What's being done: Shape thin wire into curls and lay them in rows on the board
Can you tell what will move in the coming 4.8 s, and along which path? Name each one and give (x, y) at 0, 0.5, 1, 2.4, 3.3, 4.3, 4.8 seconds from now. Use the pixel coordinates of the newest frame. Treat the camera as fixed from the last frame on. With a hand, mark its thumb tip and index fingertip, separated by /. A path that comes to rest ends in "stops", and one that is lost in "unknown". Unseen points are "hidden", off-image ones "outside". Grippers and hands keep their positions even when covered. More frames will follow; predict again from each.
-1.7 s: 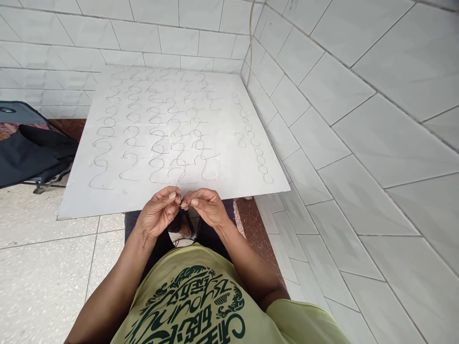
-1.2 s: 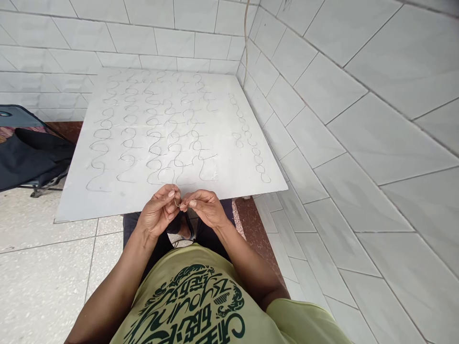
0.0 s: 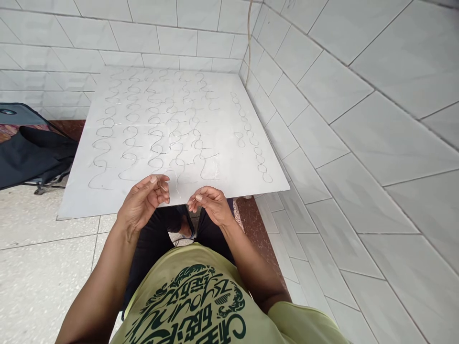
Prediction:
thin silver wire piece: (179, 195) (177, 202) (173, 199) (187, 213) (188, 203) (191, 200) (193, 193)
left hand: (160, 180)/(168, 180) (173, 195)/(177, 177) (170, 191)/(170, 174) (171, 194)/(178, 182) (188, 199)/(188, 195) (190, 200)/(189, 203) (186, 200)/(189, 199)
right hand: (198, 196)/(195, 199) (193, 200)/(190, 204) (192, 197)/(190, 202) (187, 186)/(185, 200) (195, 179)/(192, 189) (194, 176)/(190, 178) (194, 169)/(190, 171)

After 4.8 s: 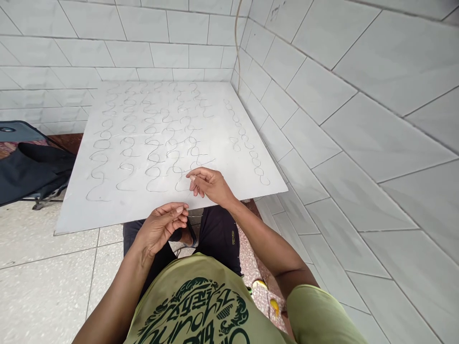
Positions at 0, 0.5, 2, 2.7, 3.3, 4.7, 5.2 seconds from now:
thin silver wire piece: (190, 201) (184, 208) (182, 213) (181, 208) (180, 203) (184, 207) (185, 206)
left hand: (184, 208)/(187, 207) (177, 203)/(177, 198) (178, 206)/(182, 198) (180, 205)/(182, 198) (183, 208)/(184, 203) stops
right hand: (190, 176)/(187, 179) (201, 200)/(191, 202) (191, 206)/(186, 211) (194, 207)/(190, 208) (190, 221)/(187, 215) (196, 214)/(195, 215) (196, 203)/(194, 211)

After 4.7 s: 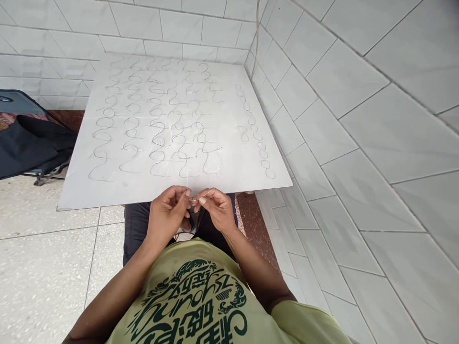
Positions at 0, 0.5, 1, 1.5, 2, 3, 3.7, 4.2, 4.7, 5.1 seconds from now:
thin silver wire piece: (189, 192) (190, 192) (192, 192) (217, 167) (221, 137) (215, 110) (219, 105) stops
left hand: (191, 194)/(191, 194) (191, 192)/(190, 191) (192, 189)/(190, 186) (185, 201)/(184, 195) (183, 211)/(182, 207) (149, 216)/(149, 217) (151, 216)/(150, 215) (149, 218)/(149, 218) (149, 217)/(149, 217) (152, 221)/(152, 220)
right hand: (200, 200)/(199, 201) (201, 189)/(198, 197) (201, 188)/(200, 195) (233, 161)/(229, 168) (238, 131)/(233, 139) (223, 104)/(222, 107) (243, 136)/(246, 136) (246, 138)/(243, 138) (248, 139)/(249, 138) (249, 139)/(247, 140)

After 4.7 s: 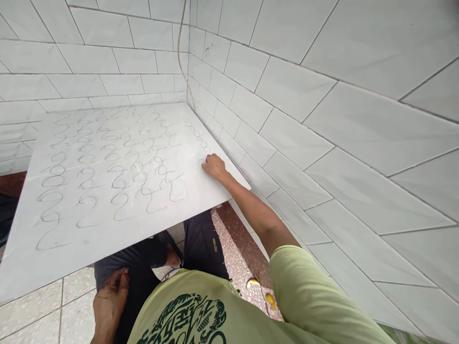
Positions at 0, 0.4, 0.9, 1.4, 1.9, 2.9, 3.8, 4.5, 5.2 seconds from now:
thin silver wire piece: (201, 161) (201, 161) (201, 161) (200, 163) (191, 171) (161, 213) (157, 222) (153, 232) (154, 235)
left hand: (125, 271)/(126, 271) (129, 274)/(131, 273) (154, 274)/(157, 271) (164, 261)/(167, 258) (168, 242)/(169, 237) (163, 216)/(162, 219) (158, 226)/(159, 228) (151, 225)/(150, 228) (152, 233)/(156, 227)
right hand: (205, 163)/(207, 162) (206, 164)/(205, 164) (206, 164)/(203, 163) (204, 166)/(204, 167) (198, 176)/(196, 176) (167, 207)/(166, 211) (168, 204)/(172, 211) (163, 231)/(162, 229) (162, 236)/(163, 236)

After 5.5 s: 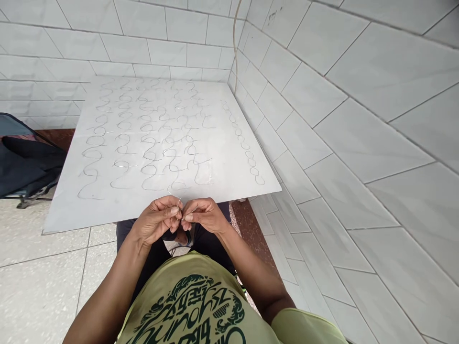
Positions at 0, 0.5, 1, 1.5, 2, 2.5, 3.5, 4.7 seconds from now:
thin silver wire piece: (181, 214) (178, 205) (177, 206) (175, 207) (176, 208) (176, 215) stops
left hand: (179, 209)/(181, 207) (169, 193)/(176, 195) (158, 199)/(159, 204) (168, 203)/(174, 191) (177, 210)/(176, 196) (170, 219)/(168, 208) (161, 205)/(164, 212) (167, 208)/(167, 215)
right hand: (186, 218)/(185, 218) (189, 215)/(188, 216) (195, 212)/(194, 213) (192, 216)/(191, 218) (196, 211)/(194, 213) (197, 209)/(197, 211) (194, 209)/(195, 212) (190, 198)/(188, 214)

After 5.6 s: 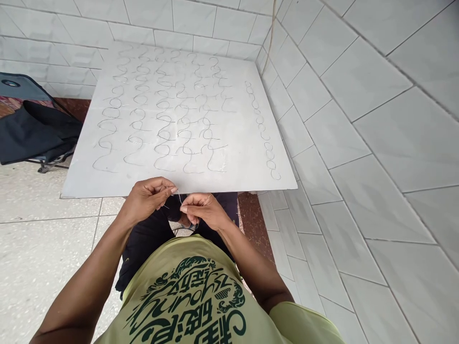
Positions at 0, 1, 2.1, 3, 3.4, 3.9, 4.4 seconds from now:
thin silver wire piece: (179, 197) (181, 201) (184, 191) (194, 182) (198, 181) (224, 159) (235, 145)
left hand: (177, 191)/(176, 193) (183, 197)/(181, 198) (181, 173)/(179, 177) (190, 173)/(188, 172) (192, 169)/(191, 172) (189, 170)/(190, 168) (167, 194)/(168, 194)
right hand: (181, 208)/(183, 210) (185, 210)/(182, 207) (201, 201)/(196, 209) (212, 191)/(206, 198) (213, 189)/(209, 197) (239, 163)/(232, 170) (246, 147)/(247, 157)

